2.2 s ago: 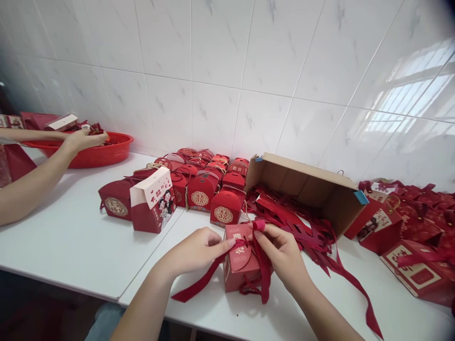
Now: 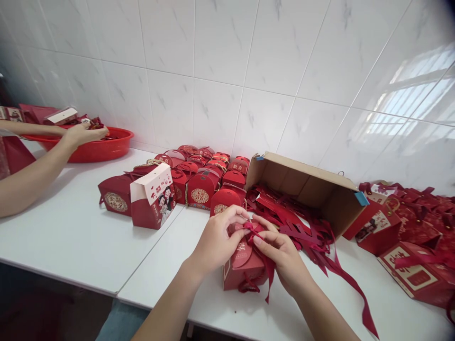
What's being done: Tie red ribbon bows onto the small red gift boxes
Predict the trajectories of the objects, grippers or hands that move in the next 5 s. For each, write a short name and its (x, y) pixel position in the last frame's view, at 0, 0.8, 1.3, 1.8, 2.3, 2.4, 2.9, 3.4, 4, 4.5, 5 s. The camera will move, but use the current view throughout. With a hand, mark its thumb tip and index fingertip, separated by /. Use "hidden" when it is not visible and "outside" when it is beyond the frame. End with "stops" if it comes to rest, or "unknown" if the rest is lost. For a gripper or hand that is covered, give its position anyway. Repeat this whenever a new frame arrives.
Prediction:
small red gift box: (245, 265) (249, 264) (250, 266) (254, 255) (255, 257) (256, 255) (258, 256) (258, 256) (265, 253) (265, 255) (266, 257)
red satin ribbon: (253, 230) (255, 238) (257, 247) (253, 246) (251, 251) (251, 250) (253, 249) (253, 248) (258, 242) (257, 239) (259, 238)
left hand: (245, 228)/(250, 221) (246, 236)/(250, 240) (246, 238)/(251, 242) (246, 242)/(249, 245) (243, 237)/(246, 242) (241, 234)/(245, 240) (248, 234)/(246, 246) (250, 234)/(241, 242) (258, 228)/(237, 236) (259, 234)/(245, 243) (261, 233)/(250, 239)
right hand: (254, 236)/(249, 245) (260, 236)/(261, 242) (267, 237)/(261, 233) (265, 240)/(254, 241) (269, 242)/(247, 253) (271, 242)/(248, 254) (270, 243)/(249, 257) (273, 246)/(249, 258) (263, 229)/(262, 221) (265, 216)/(272, 215) (266, 224)/(271, 231)

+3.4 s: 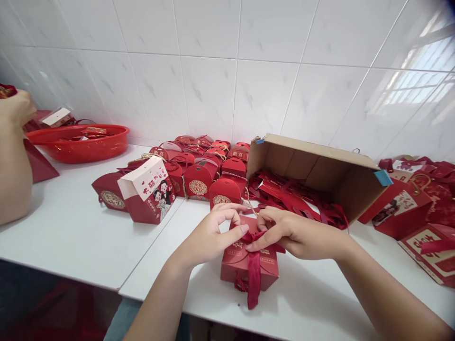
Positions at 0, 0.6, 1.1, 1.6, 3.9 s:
red satin ribbon: (252, 242) (256, 237) (256, 233) (258, 231) hidden
left hand: (247, 227)/(237, 237) (256, 221)/(232, 231) (258, 227)/(242, 237) (260, 226)/(248, 232) (192, 187)/(187, 182)
right hand: (275, 238)/(247, 253) (261, 222)/(260, 213) (264, 207)/(272, 204) (265, 215)/(271, 222) unknown

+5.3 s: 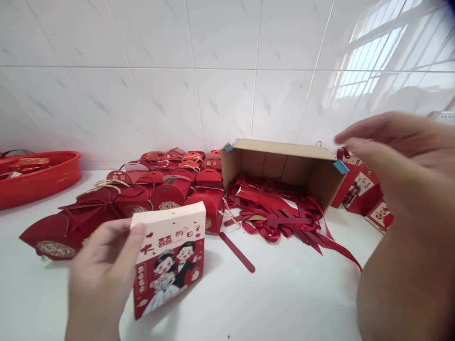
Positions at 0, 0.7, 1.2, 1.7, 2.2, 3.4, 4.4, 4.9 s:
red and cream gift box with cartoon couple: (171, 258) (203, 239) stops
small gold stud fastener: hidden hidden hidden hidden (252, 187) (185, 241) (181, 238) (182, 238)
left hand: (163, 227)/(150, 227) (193, 229)/(189, 216) (190, 230)/(188, 216) (191, 228)/(189, 216) (191, 228)/(190, 214) (177, 241)/(176, 243) stops
right hand: (335, 148)/(326, 147) (281, 189)/(283, 186) (281, 187)/(276, 184) (281, 188)/(275, 187) (256, 191)/(253, 187) (282, 183)/(280, 185) (271, 203)/(269, 201) (272, 208)/(269, 204)

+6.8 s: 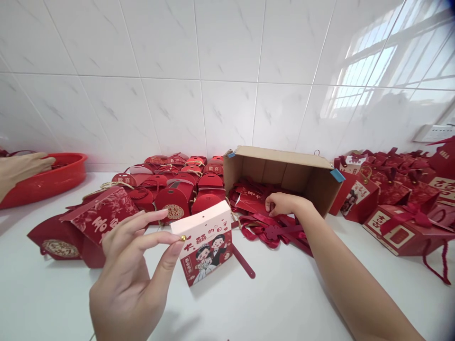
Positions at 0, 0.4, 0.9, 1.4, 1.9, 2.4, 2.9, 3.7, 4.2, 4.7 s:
red handle strap with flower end: hidden hidden (268, 207) (212, 230) (219, 239) (190, 241) (203, 248) (215, 250) (237, 235) (239, 229)
small gold stud fastener: (183, 239) (185, 238) (189, 242) (216, 260) (219, 258) (230, 233) (214, 260) (211, 255) (223, 236) hidden
left hand: (178, 241)/(175, 242) (178, 241)/(177, 241) (183, 244)/(182, 245) (206, 264)/(209, 269) (191, 263)/(200, 263) (134, 244)/(134, 246) (187, 250)/(179, 254) (200, 262)/(202, 254) (192, 236)/(163, 206) (200, 231)/(194, 217)
right hand: (274, 217)/(270, 213) (275, 221)/(271, 212) (265, 208)/(272, 203) (214, 272)/(208, 254) (221, 271)/(210, 268) (228, 242)/(230, 241) (214, 265)/(212, 265) (209, 264)/(215, 263) (221, 245)/(229, 244) (220, 244)/(217, 249)

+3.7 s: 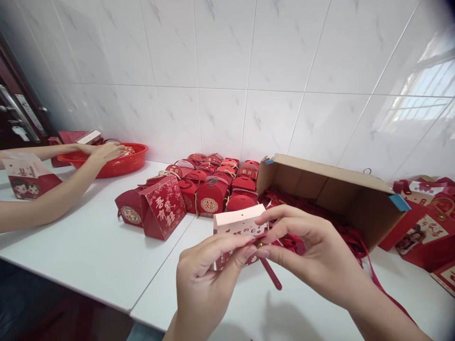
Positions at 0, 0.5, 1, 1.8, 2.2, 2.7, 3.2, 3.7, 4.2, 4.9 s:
red and cream gift box with cartoon couple: (238, 233) (240, 241) (241, 245) (245, 255) (242, 266) (246, 270) (240, 253) (266, 264) (261, 255) (255, 258)
red handle strap with flower end: (264, 242) (281, 235) (279, 231) (263, 229) (270, 254) (275, 257) (246, 222) (277, 220) (285, 250) (283, 249)
small gold stud fastener: (260, 245) (267, 233) hidden hidden hidden hidden hidden hidden hidden hidden
left hand: (247, 249)/(256, 241) (235, 226)/(213, 195) (241, 224)/(234, 211) (245, 228)/(246, 233) (253, 249)/(238, 244) (250, 246)/(241, 248) (227, 223)/(216, 233) (260, 263)/(254, 267) (257, 265)/(268, 273) (258, 264)/(259, 267)
right hand: (258, 253)/(265, 253) (266, 240)/(272, 241) (259, 240)/(256, 243) (253, 229)/(252, 231) (250, 243)/(259, 235) (252, 245)/(251, 228) (258, 228)/(263, 231) (280, 210)/(298, 199) (264, 246)/(266, 242) (267, 251)/(268, 248)

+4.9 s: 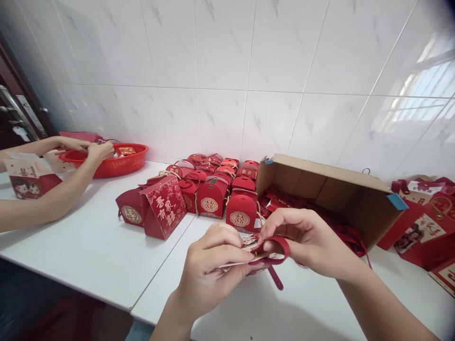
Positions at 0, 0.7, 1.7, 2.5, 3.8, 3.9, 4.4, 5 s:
red and cream gift box with cartoon couple: (255, 256) (253, 256) (249, 255) (248, 271) outside outside hidden hidden
red handle strap with flower end: (282, 246) (278, 271) (273, 249) (262, 231) outside hidden hidden hidden
left hand: (258, 261)/(258, 264) (247, 259)/(248, 257) (240, 249)/(245, 251) (245, 237)/(229, 226) (254, 226)/(244, 217) (256, 227)/(246, 216) (250, 224)/(243, 213) (246, 226)/(231, 207)
right hand: (266, 248)/(267, 245) (270, 274)/(253, 251) (270, 266)/(249, 255) (244, 244)/(244, 240) outside outside outside outside

